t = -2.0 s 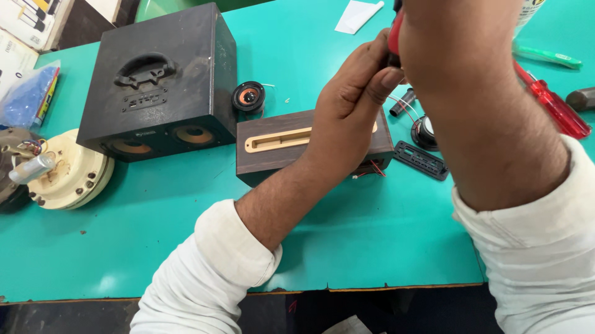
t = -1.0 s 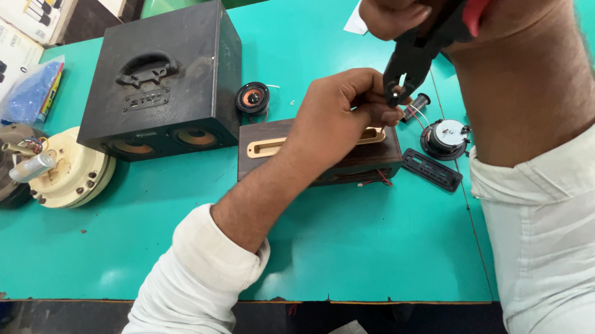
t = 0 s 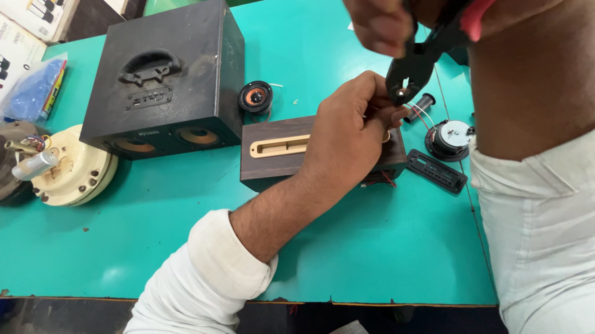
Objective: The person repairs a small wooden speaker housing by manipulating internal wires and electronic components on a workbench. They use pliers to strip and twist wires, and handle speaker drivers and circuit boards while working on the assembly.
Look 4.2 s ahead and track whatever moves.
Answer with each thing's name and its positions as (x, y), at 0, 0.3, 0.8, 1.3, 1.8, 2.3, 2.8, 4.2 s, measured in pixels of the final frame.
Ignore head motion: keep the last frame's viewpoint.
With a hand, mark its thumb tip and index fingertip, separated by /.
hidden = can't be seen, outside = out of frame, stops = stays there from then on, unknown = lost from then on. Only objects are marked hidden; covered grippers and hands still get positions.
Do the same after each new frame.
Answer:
red and black pliers: (432, 39) (415, 32) (454, 46) (497, 61) (542, 77) (557, 81) (557, 57) outside
thin metal screwdriver: (401, 94) (395, 94) (395, 99) (396, 104) (366, 127) (375, 121) (393, 109) hidden
left hand: (386, 111)/(394, 106) (395, 110)/(392, 108) (402, 112)/(390, 116) (404, 113)/(392, 109) (406, 118)/(404, 112) (422, 121)/(396, 116) (420, 112)/(406, 121) (369, 89)/(395, 73)

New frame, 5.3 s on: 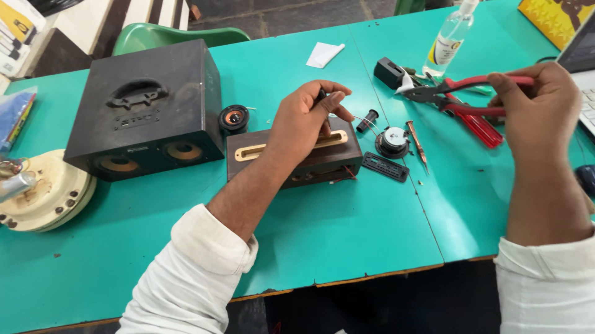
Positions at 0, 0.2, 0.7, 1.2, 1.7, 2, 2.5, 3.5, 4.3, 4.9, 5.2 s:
red and black pliers: (457, 96) (457, 98) (451, 76) (388, 116) (381, 126) (380, 126) (429, 96) (422, 103) (402, 127) stops
left hand: (341, 95)/(346, 96) (340, 96)/(346, 97) (354, 118)/(354, 115) (354, 112)/(352, 120) (353, 120)/(351, 125) (356, 121)/(353, 124) (343, 101)/(357, 104) (351, 125)/(361, 112) (360, 126)/(344, 126) stops
right hand: (493, 75)/(512, 83) (503, 80)/(520, 88) (532, 63)/(508, 69) (438, 112)/(441, 113) (413, 140)/(415, 134) (381, 171)/(388, 133) (424, 136)/(421, 118) (425, 132)/(415, 113) (411, 158)/(428, 151) (418, 161)/(424, 147) (417, 161)/(431, 116)

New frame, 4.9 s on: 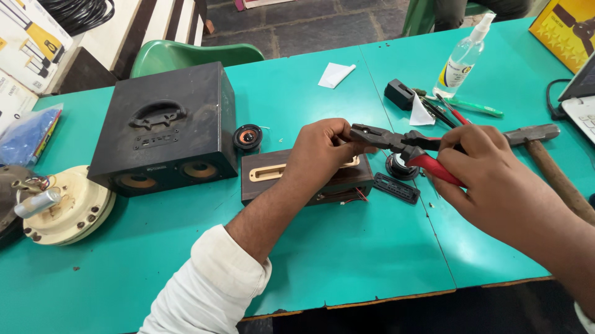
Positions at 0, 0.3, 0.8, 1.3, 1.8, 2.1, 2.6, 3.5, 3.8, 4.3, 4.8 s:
red and black pliers: (411, 148) (412, 151) (415, 139) (408, 117) (388, 104) (410, 112) (435, 124) (411, 140) (408, 144) (405, 156) (408, 138)
right hand: (432, 184)/(438, 170) (431, 184)/(444, 141) (431, 156)/(438, 136) (426, 122)/(402, 93) (402, 99)/(365, 76) (425, 122)/(393, 78) (451, 141)/(435, 98) (439, 149)/(419, 119) (418, 161)/(420, 144) (403, 181)/(401, 172) (420, 167)/(430, 142)

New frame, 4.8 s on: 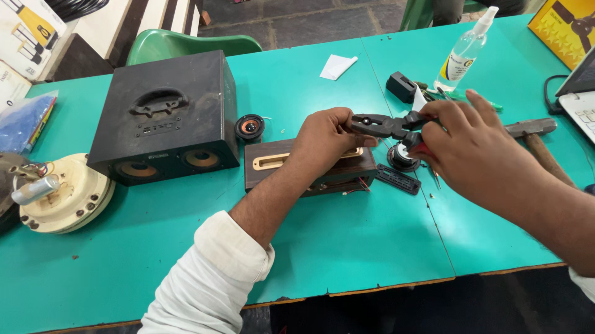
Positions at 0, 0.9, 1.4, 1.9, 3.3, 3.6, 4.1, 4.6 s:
red and black pliers: (409, 130) (411, 130) (414, 119) (366, 92) (405, 134) (404, 139) (396, 96) (384, 88)
right hand: (421, 158)/(431, 134) (421, 155)/(432, 128) (432, 126)/(411, 95) (371, 80)/(344, 70) (414, 174)/(459, 152) (419, 172)/(454, 156) (414, 94)/(388, 81) (406, 92)/(383, 71)

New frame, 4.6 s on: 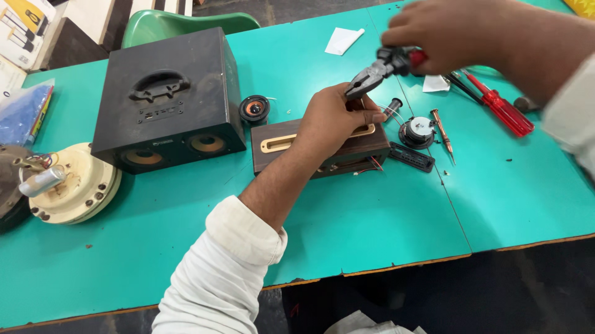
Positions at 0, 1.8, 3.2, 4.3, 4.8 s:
red and black pliers: (392, 63) (381, 42) (488, 126) stops
left hand: (382, 119)/(372, 113) (375, 105)/(368, 110) (376, 103)/(364, 109) (382, 111)/(360, 112) (375, 109)/(353, 111)
right hand: (416, 67)/(391, 45) (376, 30)/(367, 25) (372, 91)/(376, 74) (379, 92)/(368, 94) (373, 92)/(372, 92)

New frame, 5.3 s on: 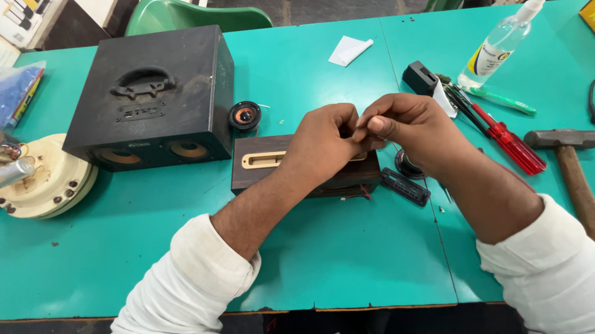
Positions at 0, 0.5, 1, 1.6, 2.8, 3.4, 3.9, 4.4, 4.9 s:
thin metal screwdriver: hidden hidden hidden hidden (379, 130) (405, 122) (399, 126) (396, 131) (395, 131)
left hand: (375, 145)/(346, 142) (373, 142)/(352, 142) (371, 140)/(351, 141) (376, 140)/(348, 139) (383, 151)/(368, 131) (350, 201)/(344, 140) (348, 206)/(340, 140) stops
right hand: (375, 121)/(366, 123) (371, 122)/(374, 121) (368, 127)/(370, 128) (371, 124)/(365, 123) (403, 106)/(391, 110) (425, 96)/(407, 105) (419, 97)/(408, 103) (411, 89)/(402, 105) (412, 90)/(402, 103)

